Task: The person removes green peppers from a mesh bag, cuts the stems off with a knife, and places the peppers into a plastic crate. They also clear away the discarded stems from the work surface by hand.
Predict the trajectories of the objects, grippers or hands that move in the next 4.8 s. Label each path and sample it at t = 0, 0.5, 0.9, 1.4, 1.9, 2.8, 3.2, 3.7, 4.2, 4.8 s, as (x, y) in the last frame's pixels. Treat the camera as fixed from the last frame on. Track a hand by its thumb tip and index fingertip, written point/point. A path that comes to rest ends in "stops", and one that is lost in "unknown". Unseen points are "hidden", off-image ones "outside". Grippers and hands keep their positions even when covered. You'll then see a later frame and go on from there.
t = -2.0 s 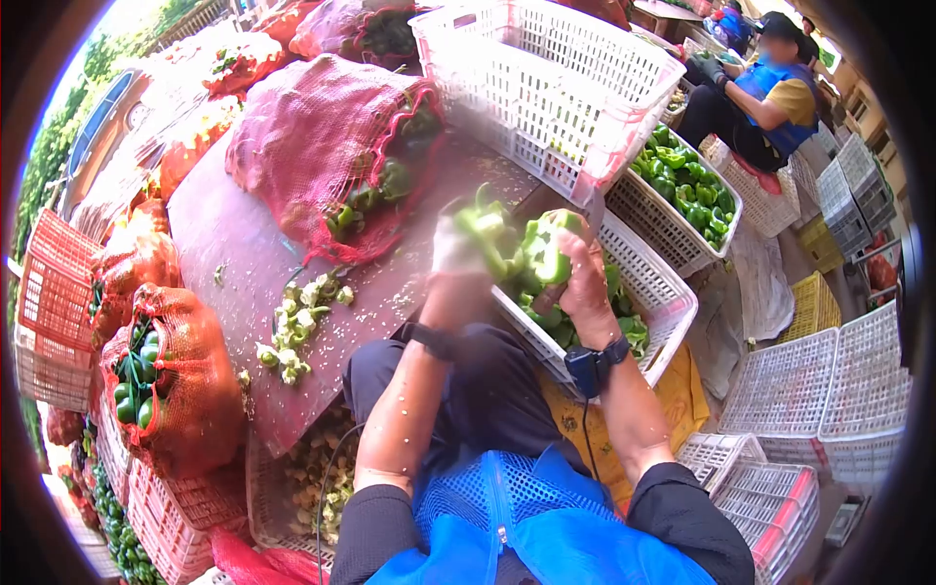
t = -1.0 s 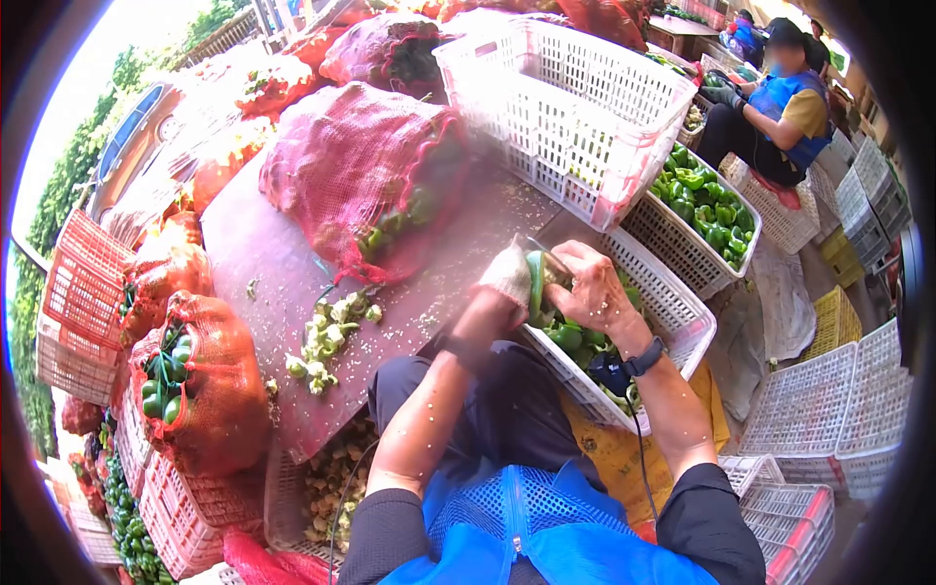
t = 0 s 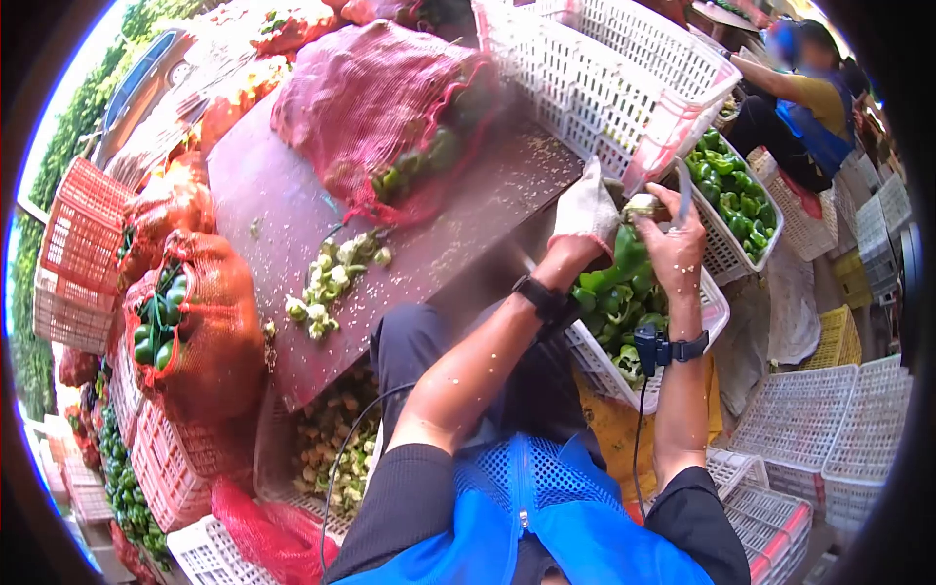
curved knife: (683, 199) (489, 138) (454, 124) (509, 139) (614, 196) (689, 223) (709, 246) (694, 245) (678, 245) (666, 226)
green bell pepper: hidden hidden (456, 139) (482, 160) (580, 191) (635, 222) (639, 239) (616, 236) (630, 253) (632, 240)
left hand: (621, 206)/(612, 193) (357, 227)/(358, 218) (344, 264)/(342, 243) (433, 175)/(430, 154) (567, 207)/(567, 187) (644, 221)/(633, 209) (638, 203)/(631, 191) (622, 231)/(618, 201) (618, 245)/(633, 224) (645, 229)/(645, 215)
right hand: (633, 217)/(647, 186) (467, 168)/(480, 150) (435, 140)/(456, 132) (485, 144)/(484, 151) (585, 189)/(579, 174) (666, 215)/(660, 208) (683, 245)/(677, 240) (643, 272)/(662, 246) (647, 255)/(650, 240) (637, 241)/(633, 225)

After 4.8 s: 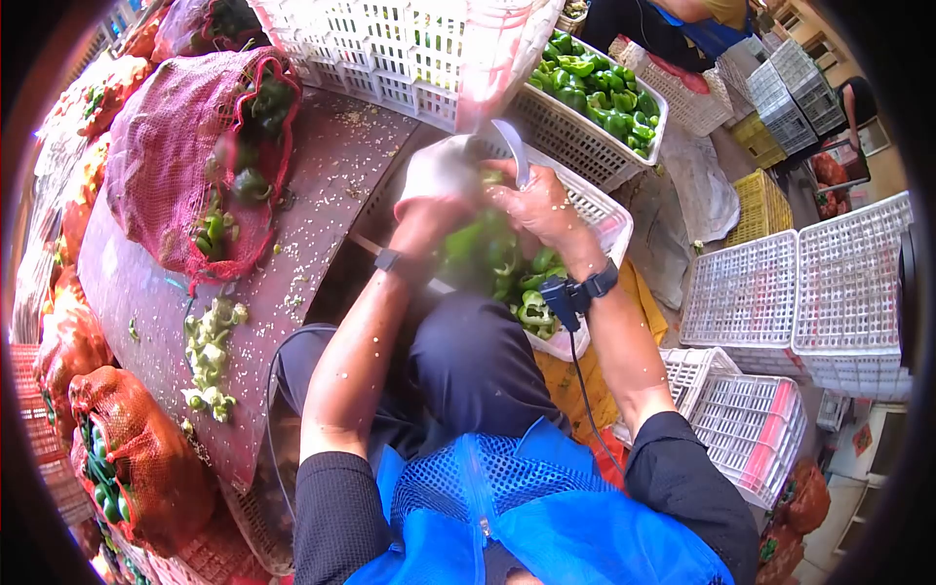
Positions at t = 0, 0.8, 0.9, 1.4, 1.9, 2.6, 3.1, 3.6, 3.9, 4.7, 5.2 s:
curved knife: (519, 161) (521, 173) (513, 176) (489, 166) (480, 191) (455, 236) (433, 206) (331, 214) (348, 244) (407, 184) (487, 137)
green bell pepper: (491, 183) (476, 195) (480, 197) (460, 236) (460, 236) (460, 236) hidden hidden hidden hidden hidden
green bell pepper: (250, 184) (250, 184) (250, 184) (250, 184) (250, 184) (254, 180) (258, 177) (286, 198) (296, 175) (375, 176) (397, 166)
left hand: (493, 175)/(489, 158) (477, 182)/(480, 166) (480, 179)/(476, 166) (423, 152)/(424, 153) (254, 190)/(276, 202) (269, 194)/(267, 186) (264, 205)/(263, 193) (265, 189)/(298, 175) (239, 173)/(285, 151) (303, 155)/(364, 147) (393, 172)/(391, 151)
right hand: (486, 192)/(478, 174) (486, 206)/(489, 183) (480, 211)/(479, 187) (453, 196)/(446, 177) (477, 228)/(470, 205) (446, 253)/(437, 258) (415, 236)/(413, 241) (319, 225)/(333, 252) (359, 245)/(378, 270) (363, 198)/(382, 155) (406, 183)/(418, 158)

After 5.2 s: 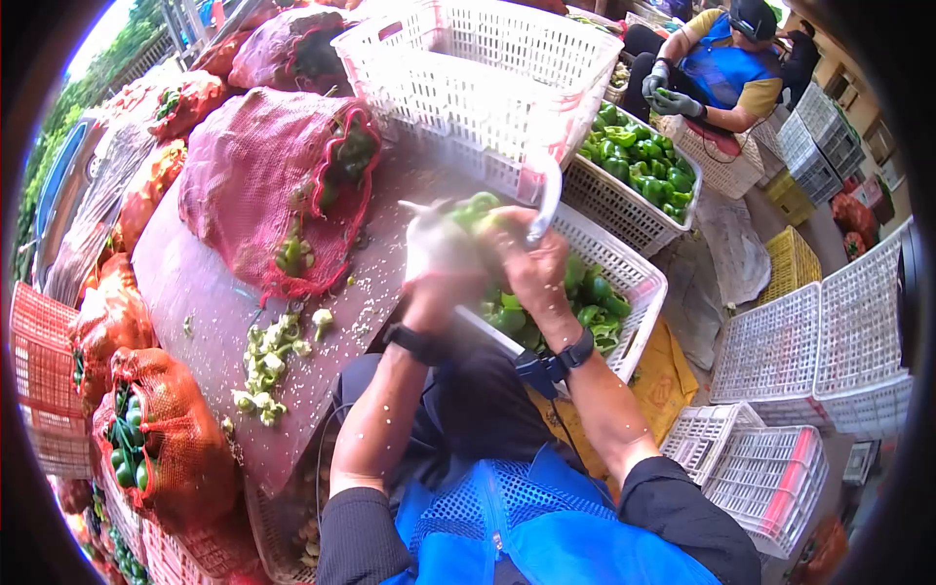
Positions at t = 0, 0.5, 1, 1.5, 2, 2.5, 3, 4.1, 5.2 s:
curved knife: (547, 205) (626, 226) (528, 247) (560, 202) (506, 220) (399, 218) (330, 244) (322, 217) (527, 208)
green bell pepper: (477, 222) (475, 213) (498, 243) (495, 251) (498, 294) hidden hidden hidden hidden
green bell pepper: hidden hidden hidden hidden hidden (279, 236) (284, 250) (314, 247) (504, 244)
left hand: (471, 227)/(470, 209) (470, 209)/(461, 204) (506, 247)/(493, 240) (483, 266)/(477, 266) (378, 192)/(383, 184) (287, 242)/(275, 259) (291, 254)/(288, 243) (317, 248)/(309, 233) (492, 250)/(488, 238)
right hand: (482, 237)/(493, 218) (572, 240)/(579, 229) (508, 255)/(504, 227) (512, 226)/(520, 208) (486, 243)/(481, 222) (395, 251)/(397, 240) (338, 282)/(333, 269) (319, 275)/(316, 222) (504, 255)/(495, 236)

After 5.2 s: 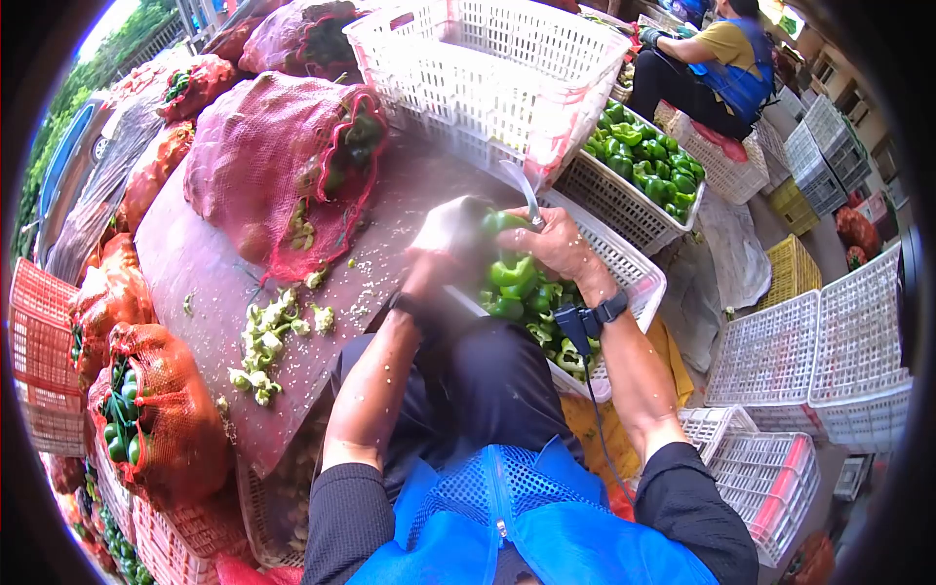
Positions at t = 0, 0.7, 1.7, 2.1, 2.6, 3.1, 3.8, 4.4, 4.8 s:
curved knife: (528, 196) (551, 207) (558, 188) (572, 200) (615, 207) (628, 204) (563, 203) (575, 210) (586, 269)
green bell pepper: (505, 231) (512, 229) (542, 223) (544, 221) (543, 223) (599, 221) (540, 229) (542, 235) (565, 263)
left hand: (493, 236)/(489, 225) (490, 228)/(490, 209) (535, 251)/(533, 212) (540, 231)/(529, 201) (548, 232)/(540, 210) (567, 223)/(561, 213) (534, 197)/(530, 188) (506, 171)/(507, 169) (491, 176)/(505, 179)
right hand: (503, 241)/(496, 223) (518, 225)/(516, 231) (541, 233)/(559, 198) (545, 228)/(556, 203) (569, 211)/(576, 209) (588, 229)/(594, 207) (525, 239)/(536, 223) (529, 237)/(540, 229) (560, 272)/(572, 255)

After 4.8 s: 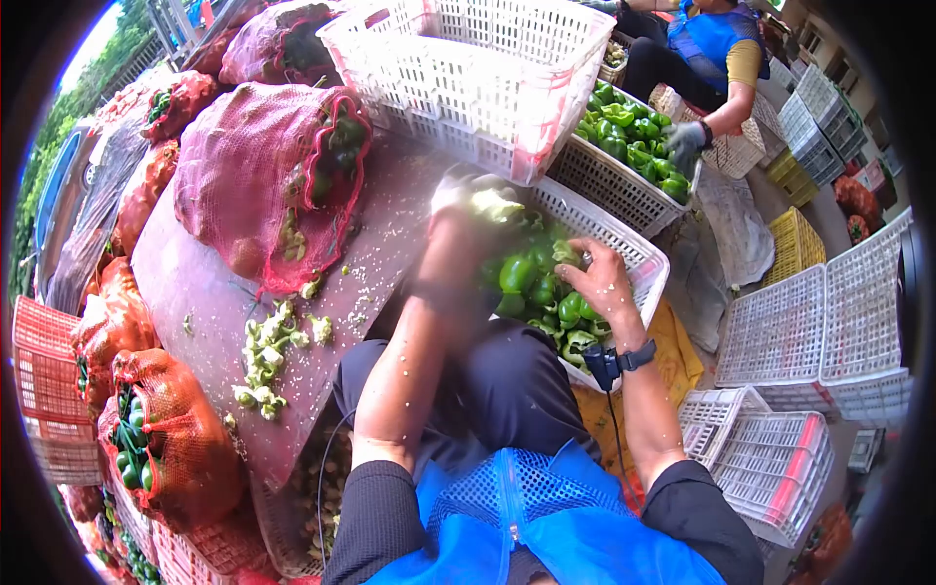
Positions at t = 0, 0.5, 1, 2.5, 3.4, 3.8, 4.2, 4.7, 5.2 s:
curved knife: (585, 259) (540, 188) (468, 183) (502, 249) (386, 159) (427, 193) (462, 218) (477, 204) (493, 191)
large green bell pepper: hidden hidden hidden (297, 200) (335, 205) (382, 213) (389, 203) (422, 201) (455, 220)
left hand: (479, 171)/(493, 172) (435, 172)/(459, 182) (370, 189)/(395, 194) (311, 210)/(299, 185) (327, 237)/(317, 230) (400, 239)/(356, 171) (387, 214)/(365, 178) (416, 210)/(401, 184) (445, 222)/(423, 187)
right hand: (558, 265)/(570, 245) (493, 233)/(500, 215) (435, 239)/(441, 232) (493, 277)/(499, 276) (355, 227)/(357, 165) (402, 261)/(406, 181) (428, 236)/(447, 187) (457, 243)/(459, 262) (468, 274)/(493, 182)

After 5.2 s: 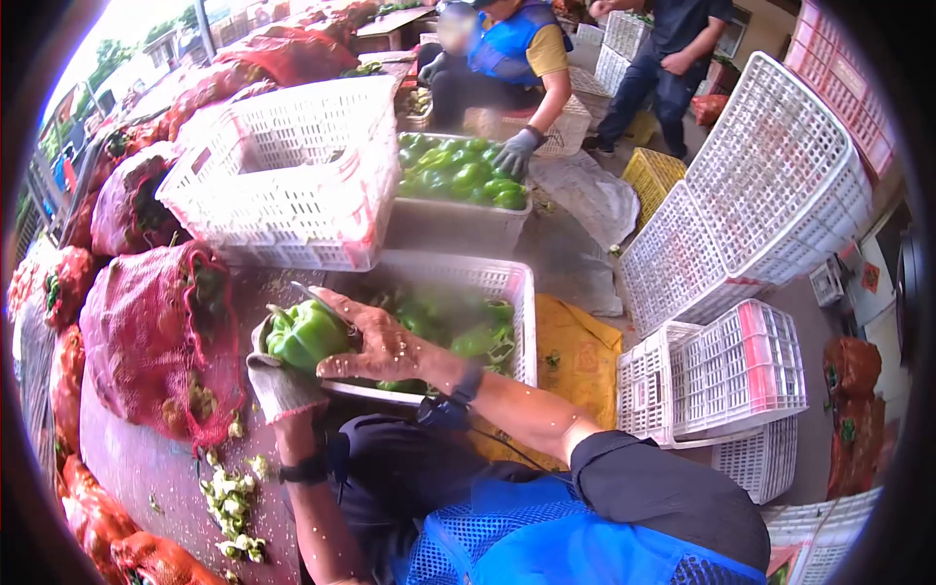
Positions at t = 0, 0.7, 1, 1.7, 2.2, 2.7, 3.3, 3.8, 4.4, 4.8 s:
curved knife: (319, 300) (317, 333) (346, 297) (493, 240) (406, 281) (358, 335) (366, 331) (396, 284) (434, 227) (393, 285)
large green bell pepper: (306, 335) (320, 369) (332, 356) (479, 270) (397, 330) (370, 346) (369, 338) (373, 307) (423, 306) (398, 347)
left hand: (301, 339)/(274, 315) (314, 360)/(301, 338) (274, 336)/(302, 331) (313, 307)/(305, 308) (381, 326)/(361, 306) (358, 342)/(357, 329) (373, 327)/(365, 322) (389, 297)/(378, 297) (393, 272)/(399, 275) (368, 287)/(368, 289)
right hand: (327, 377)/(320, 291) (341, 403)/(314, 342) (346, 378)/(323, 336) (494, 256)/(456, 255) (408, 338)/(377, 303) (389, 359)/(366, 313) (388, 348)/(368, 315) (397, 303)/(392, 280) (428, 282)/(435, 254) (388, 309)/(382, 297)

